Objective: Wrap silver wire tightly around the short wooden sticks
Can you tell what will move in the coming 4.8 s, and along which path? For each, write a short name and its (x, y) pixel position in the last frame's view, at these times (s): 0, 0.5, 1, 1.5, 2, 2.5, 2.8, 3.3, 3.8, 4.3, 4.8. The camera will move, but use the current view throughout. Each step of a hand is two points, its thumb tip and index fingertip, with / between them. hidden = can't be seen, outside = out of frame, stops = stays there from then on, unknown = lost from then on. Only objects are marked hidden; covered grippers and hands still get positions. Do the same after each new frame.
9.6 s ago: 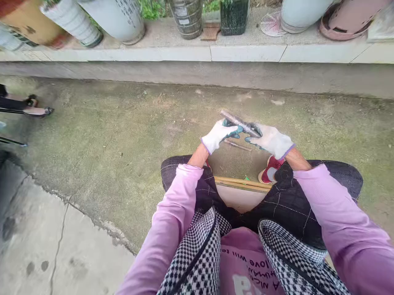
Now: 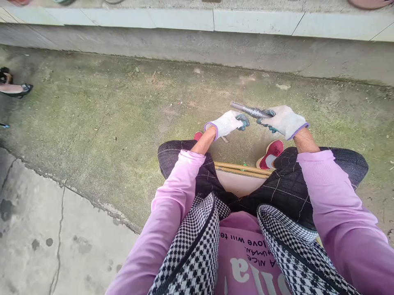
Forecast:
thick wooden stick wound with silver wire: (255, 113) (255, 127) (255, 110) (250, 103) (257, 89) (253, 77) (251, 75) (260, 63) (248, 113) (252, 81) (247, 108)
thin short wooden stick: (222, 135) (221, 137) (220, 139) (213, 133) (217, 126) (220, 117) (221, 117) (220, 118) (218, 122) (221, 124) (221, 123)
right hand: (255, 124)/(260, 124) (254, 134)/(258, 129) (256, 121)/(261, 120) (252, 113)/(254, 111) (259, 100)/(264, 100) (248, 87)/(256, 90) (252, 88)/(254, 87) (249, 75)/(257, 79) (255, 118)/(257, 118) (249, 92)/(255, 91) (250, 115)/(253, 112)

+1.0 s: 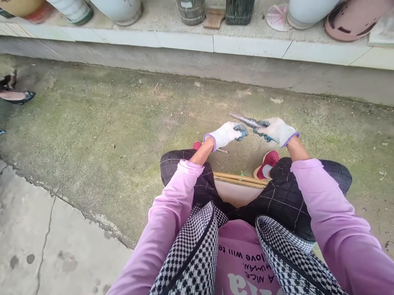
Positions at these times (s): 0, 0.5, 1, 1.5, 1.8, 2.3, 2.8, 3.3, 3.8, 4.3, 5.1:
thick wooden stick wound with silver wire: (252, 123) (247, 117) (253, 103) (250, 94) (248, 92) (255, 82) (245, 125) (249, 97) (244, 121) (250, 103) (247, 123)
thin short wooden stick: (219, 149) (213, 144) (216, 137) (219, 129) (220, 128) (220, 129) (217, 133) (220, 135) (221, 134) (222, 134) (229, 133)
left hand: (242, 135)/(245, 136) (234, 111)/(239, 110) (241, 113)/(244, 114) (250, 97)/(250, 87) (251, 96)/(247, 92) (245, 98)/(244, 97) (236, 115)/(237, 114) (240, 104)/(242, 105) (234, 112)/(234, 109) (238, 108)/(242, 111) (235, 112)/(232, 113)
right hand: (253, 133)/(258, 132) (249, 126)/(251, 124) (256, 113)/(260, 113) (245, 103)/(252, 105) (249, 104)/(250, 102) (245, 93)/(253, 96) (252, 130)/(254, 129) (246, 107)/(251, 106) (247, 128)/(250, 125) (252, 112)/(257, 111) (254, 128)/(256, 126)

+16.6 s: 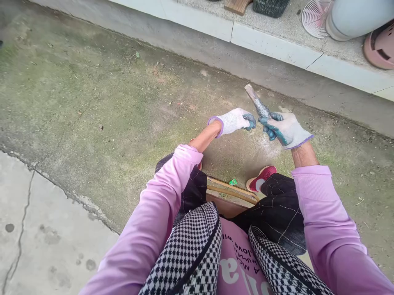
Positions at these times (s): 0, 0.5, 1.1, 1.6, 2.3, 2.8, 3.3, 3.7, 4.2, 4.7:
thick wooden stick wound with silver wire: (263, 112) (247, 144) (258, 127) (260, 125) (265, 113) (251, 140) (262, 117) (260, 129) (259, 128) (263, 112)
thin short wooden stick: hidden (229, 132) (229, 137) (228, 137) (227, 137) (226, 137) (220, 140) (221, 139) (223, 138) (225, 137)
left hand: (252, 129)/(256, 128) (243, 126)/(245, 127) (243, 127)/(243, 131) (248, 127)/(250, 131) (252, 126)/(255, 128) (242, 131)/(244, 133) (246, 130)/(257, 130) unknown
right hand: (251, 120)/(264, 124) (251, 153)/(258, 150) (260, 135)/(264, 137) (262, 133)/(266, 135) (256, 122)/(266, 126) (254, 150)/(262, 148) (259, 127)/(265, 130) (254, 141)/(260, 139) (260, 136)/(265, 138) (254, 124)/(262, 126)

